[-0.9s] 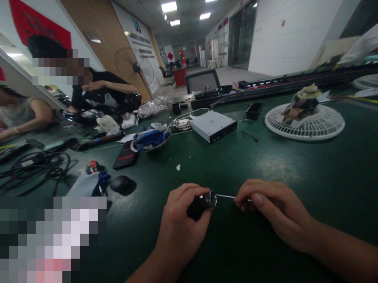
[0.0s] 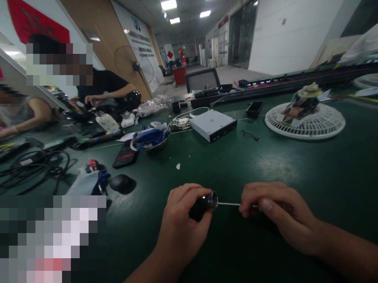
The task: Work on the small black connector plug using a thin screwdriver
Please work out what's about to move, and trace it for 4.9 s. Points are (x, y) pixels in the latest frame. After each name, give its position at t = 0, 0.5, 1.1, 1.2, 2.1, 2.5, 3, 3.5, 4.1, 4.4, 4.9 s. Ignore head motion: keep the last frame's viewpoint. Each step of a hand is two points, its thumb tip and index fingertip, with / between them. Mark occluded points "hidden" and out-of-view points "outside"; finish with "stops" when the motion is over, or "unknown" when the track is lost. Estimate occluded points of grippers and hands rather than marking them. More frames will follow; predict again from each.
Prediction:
right hand: (257, 203)/(245, 219) (252, 197)/(240, 209) (255, 203)/(244, 217) (253, 198)/(241, 210) (250, 202)/(240, 213) (252, 201)/(242, 213) (254, 206)/(241, 220) (252, 201)/(240, 211) (255, 202)/(241, 215) (252, 207)/(241, 219) (253, 201)/(239, 211)

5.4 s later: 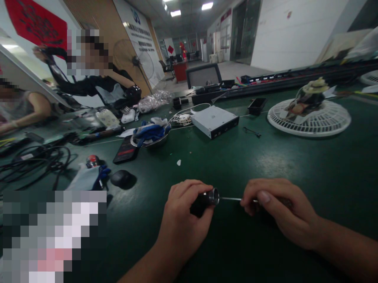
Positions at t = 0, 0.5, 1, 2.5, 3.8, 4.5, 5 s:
black connector plug with metal rim: (205, 200) (205, 200) (205, 200) (201, 198) (220, 221) (204, 198) (203, 199)
thin screwdriver with amber handle: (256, 201) (255, 204) (253, 198) (243, 195) (248, 181) (246, 195) (248, 195)
left hand: (208, 201)/(215, 192) (207, 201)/(214, 191) (207, 201)/(213, 192) (203, 200)/(207, 190) (223, 218)/(235, 214) (208, 201)/(212, 190) (207, 201)/(212, 188)
right hand: (257, 197)/(245, 210) (257, 201)/(245, 215) (254, 193)/(242, 208) (235, 235)/(241, 220) (235, 217)/(242, 200) (244, 197)/(235, 204) (246, 197)/(236, 204)

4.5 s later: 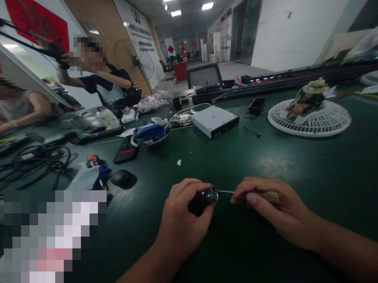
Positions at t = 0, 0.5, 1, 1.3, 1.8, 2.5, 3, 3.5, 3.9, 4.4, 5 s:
black connector plug with metal rim: (204, 198) (204, 198) (205, 200) (205, 200) (206, 201) (206, 201) (200, 195) (198, 193) (215, 212) (216, 212) (221, 220)
thin screwdriver with amber handle: (247, 194) (248, 194) (251, 199) (250, 201) (252, 200) (248, 204) (249, 192) (240, 200) (254, 192) (257, 185) (252, 182)
small round connector insert: hidden hidden hidden hidden hidden hidden (219, 206) (229, 208) (231, 204) (228, 206) hidden
left hand: (208, 201)/(212, 189) (208, 201)/(212, 188) (207, 201)/(215, 190) (205, 200)/(214, 191) (207, 201)/(214, 191) (205, 200)/(216, 191) (200, 197)/(207, 186) (200, 195)/(203, 185) (214, 209)/(224, 204) (217, 212)/(225, 205) (227, 223)/(235, 213)
right hand: (245, 196)/(235, 203) (247, 196)/(237, 204) (249, 202)/(238, 209) (249, 206)/(236, 211) (249, 202)/(237, 211) (244, 210)/(234, 216) (240, 206)/(233, 204) (240, 216)/(242, 221) (240, 212)/(255, 210) (239, 210)/(253, 203) (238, 213)/(246, 200)

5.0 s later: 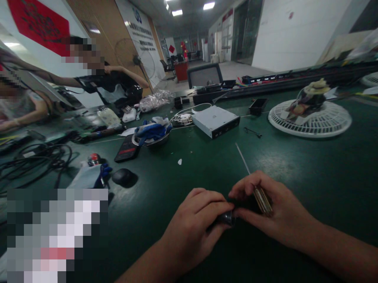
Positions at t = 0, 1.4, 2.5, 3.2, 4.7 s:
black connector plug with metal rim: (223, 218) (210, 200) (205, 200) (197, 190) (208, 202)
thin screwdriver with amber handle: (253, 181) (254, 202) (252, 204) (231, 213) (245, 191)
left hand: (229, 221)/(236, 211) (213, 202)/(218, 189) (205, 200)/(215, 192) (195, 195)/(202, 184) (208, 207)/(214, 194)
right hand: (239, 211)/(248, 198) (246, 203)/(232, 206) (244, 205)/(233, 210) (232, 251)/(225, 236) (240, 196)/(235, 198)

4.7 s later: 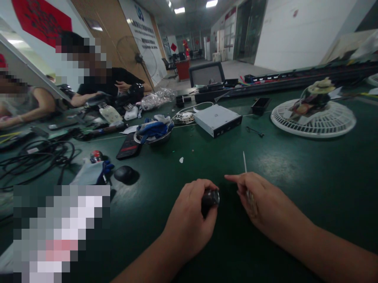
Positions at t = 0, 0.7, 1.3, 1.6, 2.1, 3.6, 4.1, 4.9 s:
black connector plug with metal rim: (210, 200) (212, 201) (211, 202) (212, 204) (215, 207) (224, 219) (247, 264) hidden
thin screwdriver with amber handle: (248, 189) (267, 198) (259, 206) (263, 208) (262, 208) (255, 194) (289, 214) hidden
left hand: (210, 204)/(217, 192) (212, 207)/(219, 193) (211, 209)/(218, 194) (212, 210)/(219, 197) (222, 211)/(226, 202) (233, 224)/(238, 212) outside/(271, 262) unknown
right hand: (243, 194)/(238, 196) (236, 213)/(262, 211) (235, 223)/(255, 223) (236, 223)/(258, 225) (237, 218)/(246, 227) (244, 220)/(248, 210) (269, 260)/(264, 248) unknown

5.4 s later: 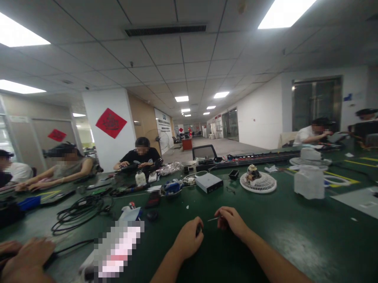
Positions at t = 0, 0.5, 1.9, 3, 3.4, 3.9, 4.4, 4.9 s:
thin screwdriver with amber handle: (221, 218) (220, 219) (216, 225) (212, 228) stops
right hand: (216, 209)/(215, 216) (216, 211)/(215, 216) (209, 223)/(208, 225) (208, 229)/(209, 229) (210, 228)/(211, 227) (208, 231)/(209, 231) (207, 228)/(207, 229) (206, 228)/(207, 229)

